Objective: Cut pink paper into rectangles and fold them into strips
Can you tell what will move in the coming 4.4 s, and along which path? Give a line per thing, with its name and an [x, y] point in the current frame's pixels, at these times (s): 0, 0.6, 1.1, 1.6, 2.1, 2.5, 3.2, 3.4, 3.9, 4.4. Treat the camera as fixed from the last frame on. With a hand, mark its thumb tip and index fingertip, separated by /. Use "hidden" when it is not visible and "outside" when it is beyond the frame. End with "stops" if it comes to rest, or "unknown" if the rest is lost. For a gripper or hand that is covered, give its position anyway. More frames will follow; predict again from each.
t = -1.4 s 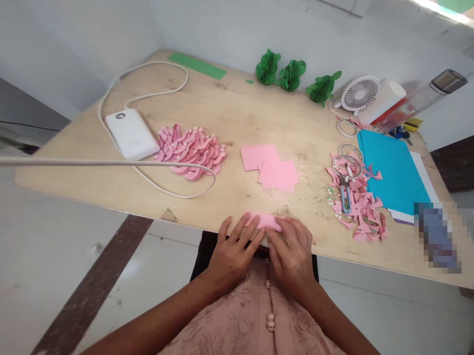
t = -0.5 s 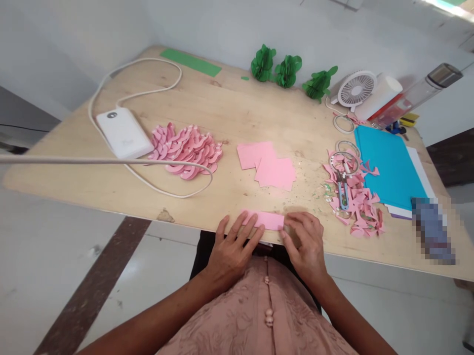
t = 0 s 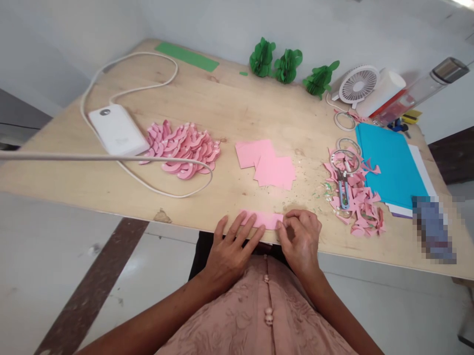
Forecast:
left hand: [250, 244]/[263, 229] [249, 244]/[263, 229] [253, 243]/[264, 229] [253, 244]/[268, 229] [254, 244]/[268, 230] [256, 244]/[269, 230] [255, 245]/[269, 230] [254, 244]/[267, 229] [233, 238]/[252, 226] [221, 242]/[237, 222]
right hand: [282, 222]/[284, 230] [281, 219]/[284, 229] [281, 220]/[283, 230] [282, 221]/[284, 230] [288, 225]/[287, 226] [279, 242]/[273, 232] stops

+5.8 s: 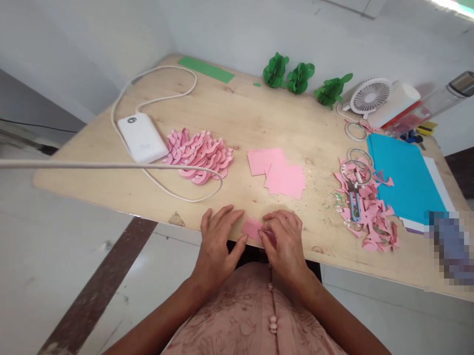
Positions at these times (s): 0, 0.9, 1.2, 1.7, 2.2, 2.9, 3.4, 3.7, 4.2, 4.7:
folded pink paper strip: [257, 231] [267, 249] [267, 248] [266, 246] [266, 252] [256, 229] [255, 222] [251, 217] [254, 218] [260, 222]
left hand: [242, 234]/[245, 215] [260, 234]/[258, 241] [261, 235]/[259, 239] [264, 240]/[259, 244] [257, 239]/[257, 248] [235, 234]/[244, 228] [235, 241]/[250, 233] [232, 244]/[243, 239] stops
right hand: [264, 229]/[262, 234] [267, 234]/[265, 242] [266, 236]/[265, 242] [269, 235]/[267, 242] [268, 240]/[267, 246] [256, 221]/[256, 228] [258, 214]/[257, 217] [251, 231]/[248, 228] [261, 236]/[255, 233] [283, 246]/[273, 240]

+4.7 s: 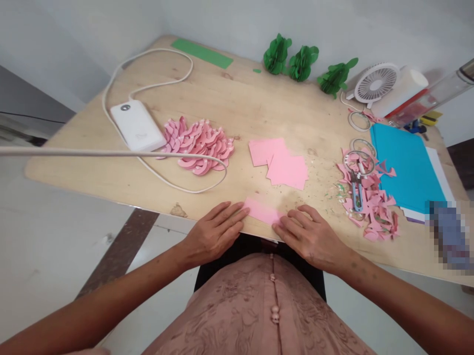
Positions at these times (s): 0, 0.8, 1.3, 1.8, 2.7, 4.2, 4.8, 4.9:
left hand: [236, 233]/[245, 231] [237, 230]/[247, 226] [248, 213]/[245, 199] [242, 210]/[242, 198] [242, 219]/[252, 201] [244, 229]/[254, 206] [248, 234]/[257, 207] [250, 232]/[259, 208]
right hand: [286, 236]/[276, 229] [277, 238]/[267, 229] [278, 238]/[267, 228] [279, 237]/[267, 227] [280, 237]/[267, 228] [265, 235]/[259, 220] [296, 247]/[288, 231] [295, 243]/[288, 226]

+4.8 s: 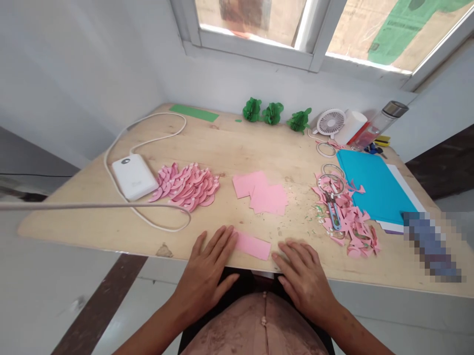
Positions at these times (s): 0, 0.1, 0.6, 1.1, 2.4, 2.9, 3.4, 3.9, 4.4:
folded pink paper strip: [251, 246] [253, 245] [253, 242] [251, 235] [266, 178] stops
left hand: [234, 267]/[240, 237] [235, 265]/[242, 237] [235, 242]/[243, 238] [231, 236]/[241, 230] [259, 202]/[263, 197] [255, 195]/[260, 199] [255, 190]/[257, 190] [270, 202]/[275, 198] [270, 213]/[273, 197]
right hand: [283, 275]/[272, 257] [281, 270]/[271, 252] [279, 253]/[271, 238] [272, 221]/[266, 209] [269, 209]/[267, 196] [271, 205]/[271, 193] [278, 195]/[276, 195] [276, 193]/[274, 189] [277, 193]/[274, 188]

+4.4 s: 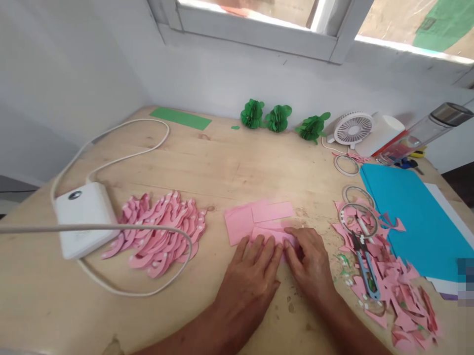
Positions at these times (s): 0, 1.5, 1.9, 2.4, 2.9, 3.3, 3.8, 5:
right hand: [289, 242]/[284, 233] [290, 244]/[282, 233] [290, 243]/[283, 233] [290, 243]/[282, 233] [295, 242]/[288, 231] [292, 259]/[282, 245] stops

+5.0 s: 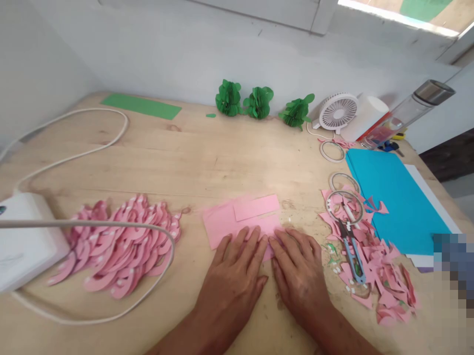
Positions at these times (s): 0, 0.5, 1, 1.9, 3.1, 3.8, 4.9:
left hand: [265, 270]/[268, 241] [265, 270]/[268, 242] [266, 271]/[267, 242] [266, 273]/[269, 244] [268, 299]/[267, 256] [240, 284]/[248, 257] [239, 283]/[246, 259]
right hand: [279, 258]/[269, 241] [279, 258]/[269, 241] [278, 260]/[268, 241] [276, 269]/[275, 248] [273, 268]/[271, 246] [272, 269]/[269, 247] [293, 275]/[289, 257]

